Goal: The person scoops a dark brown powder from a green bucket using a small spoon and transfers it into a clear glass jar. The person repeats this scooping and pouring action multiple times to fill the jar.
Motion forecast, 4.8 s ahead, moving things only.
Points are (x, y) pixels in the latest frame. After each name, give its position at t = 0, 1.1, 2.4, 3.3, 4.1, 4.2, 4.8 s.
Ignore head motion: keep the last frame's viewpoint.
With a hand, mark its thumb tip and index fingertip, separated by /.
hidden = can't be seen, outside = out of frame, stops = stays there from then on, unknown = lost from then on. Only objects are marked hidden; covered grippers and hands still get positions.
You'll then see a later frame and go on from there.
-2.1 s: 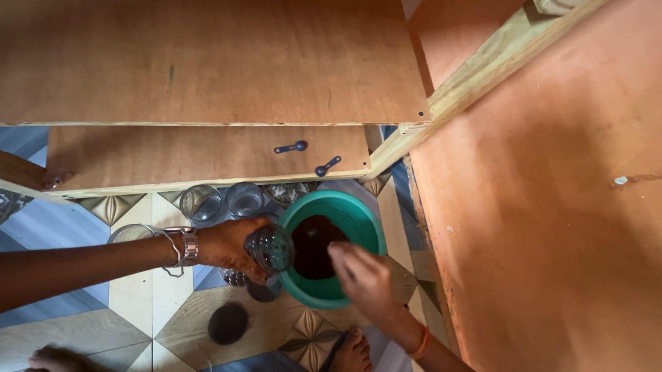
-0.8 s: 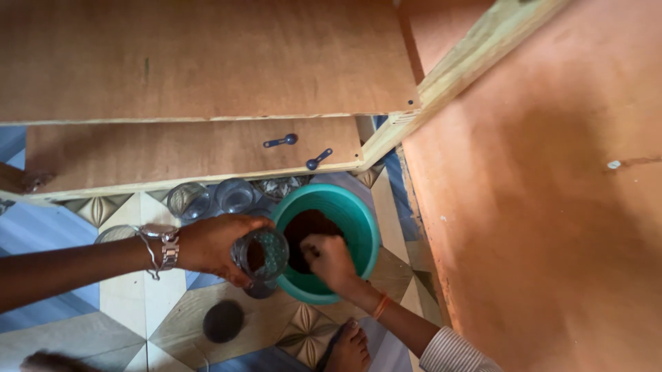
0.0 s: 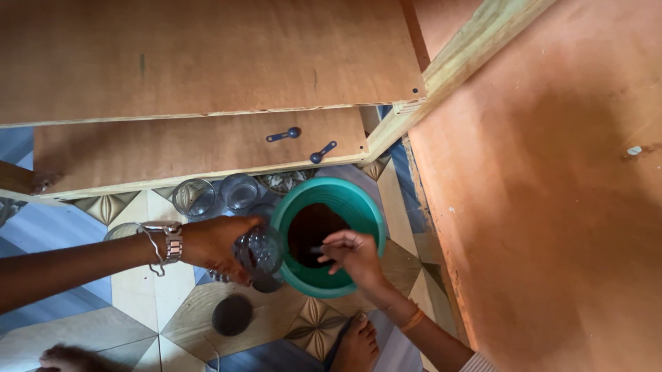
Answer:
clear glass jar with brown powder: (259, 251) (252, 270) (264, 280) (275, 267) (262, 251) (261, 254) (270, 225)
small dark measuring spoon: (314, 251) (336, 267) (310, 255) (309, 262) (329, 228) (328, 227) (350, 202)
left hand: (245, 287)/(266, 239) (237, 300)/(255, 261) (242, 315)/(276, 262) (258, 300)/(284, 261) (240, 275)/(276, 240) (241, 273)/(276, 239) (265, 261)/(287, 218)
right hand: (327, 247)/(325, 243) (365, 269)/(363, 266) (313, 257)/(305, 255) (316, 267)/(304, 263) (355, 242)/(353, 245) (360, 248)/(357, 250) (367, 217)/(361, 213)

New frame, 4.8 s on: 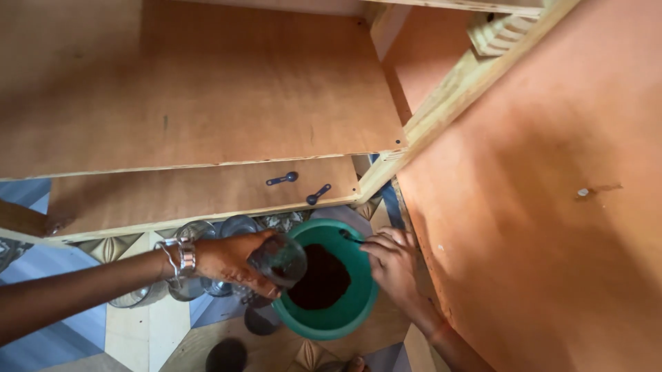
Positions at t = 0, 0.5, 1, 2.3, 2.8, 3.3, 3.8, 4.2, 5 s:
clear glass jar with brown powder: (277, 261) (318, 250) (323, 251) (323, 247) (323, 249) (319, 255) (272, 279) (277, 284) (280, 299)
small dark measuring spoon: (351, 238) hidden hidden hidden hidden hidden hidden hidden (327, 272)
left hand: (273, 296)/(292, 254) (321, 279)/(316, 226) (330, 277)/(313, 227) (329, 278)/(311, 226) (328, 278)/(312, 226) (332, 281)/(306, 234) (299, 294)/(255, 258) (295, 300)/(253, 260) (294, 326)/(265, 262)
right hand: (367, 252)/(361, 248) (344, 266)/(337, 260) (349, 263)/(349, 263) (346, 284)/(339, 277) (338, 273)/(334, 273) (338, 296)/(338, 296) (344, 294)/(337, 276) (330, 304)/(315, 287) (348, 284)/(337, 273)

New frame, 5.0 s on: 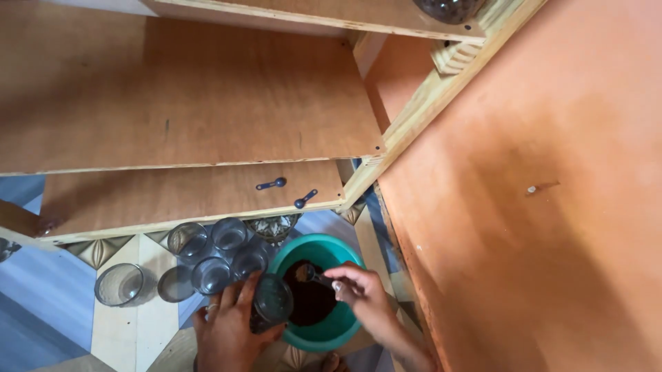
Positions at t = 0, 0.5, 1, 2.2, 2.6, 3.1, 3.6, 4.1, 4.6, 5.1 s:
clear glass jar with brown powder: (270, 301) (277, 299) (272, 297) (265, 289) (266, 288) (265, 289) (266, 290) (273, 292) (263, 289) (270, 290)
small dark measuring spoon: (316, 276) (322, 281) (311, 312) (302, 306) (307, 303) (315, 290) (324, 267) (317, 272) (330, 260) (317, 273)
left hand: (282, 328)/(256, 265) (288, 327)/(259, 264) (282, 318)/(254, 269) (275, 313)/(253, 263) (274, 314)/(255, 263) (275, 314)/(255, 264) (276, 315)/(255, 263) (288, 312)/(261, 264) (281, 310)/(259, 266) (288, 312)/(265, 266)
right hand: (336, 287)/(325, 277) (343, 300)/(333, 282) (321, 330)/(313, 312) (308, 310)/(301, 301) (312, 305)/(306, 300) (326, 295)/(321, 290) (336, 285)/(333, 274) (334, 289)/(327, 276) (339, 270)/(335, 261) (319, 275)/(313, 270)

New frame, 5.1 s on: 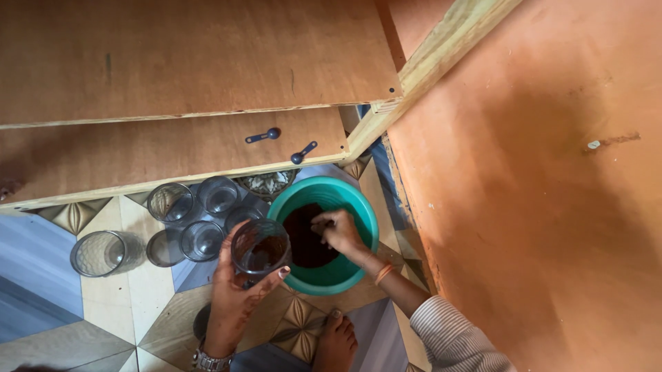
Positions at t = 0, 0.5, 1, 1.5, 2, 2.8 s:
small dark measuring spoon: (316, 225) (308, 224) (321, 229) (303, 237) (309, 234) (323, 219)
right hand: (318, 228)/(312, 223) (318, 230)/(315, 225) (324, 240)/(326, 230) (310, 241)/(305, 234) (313, 236)/(310, 232) (322, 219)/(321, 216)

